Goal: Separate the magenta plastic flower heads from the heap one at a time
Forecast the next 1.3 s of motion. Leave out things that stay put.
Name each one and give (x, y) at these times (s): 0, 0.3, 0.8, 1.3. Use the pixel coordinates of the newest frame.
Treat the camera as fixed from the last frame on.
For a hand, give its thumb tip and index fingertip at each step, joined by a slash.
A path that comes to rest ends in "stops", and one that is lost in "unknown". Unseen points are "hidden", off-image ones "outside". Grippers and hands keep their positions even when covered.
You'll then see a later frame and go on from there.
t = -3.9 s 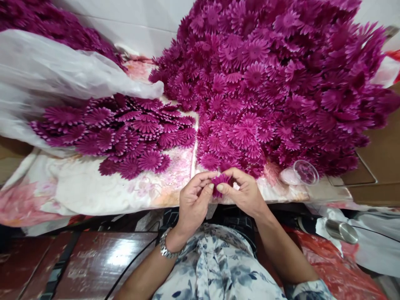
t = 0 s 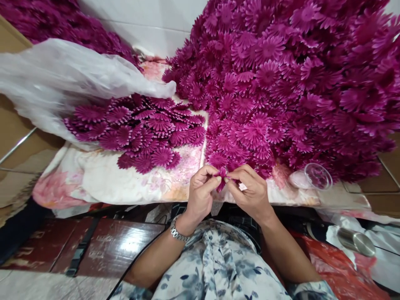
magenta plastic flower head stack: (222, 178) (221, 175) (218, 173) (222, 134)
magenta plastic flower head: hidden hidden (225, 174) (247, 128)
left hand: (223, 178)/(217, 178) (219, 178)/(216, 174) (215, 174)/(212, 171) (221, 136)/(223, 136)
right hand: (231, 179)/(226, 181) (232, 178)/(225, 181) (232, 178)/(226, 181) (258, 129)/(256, 122)

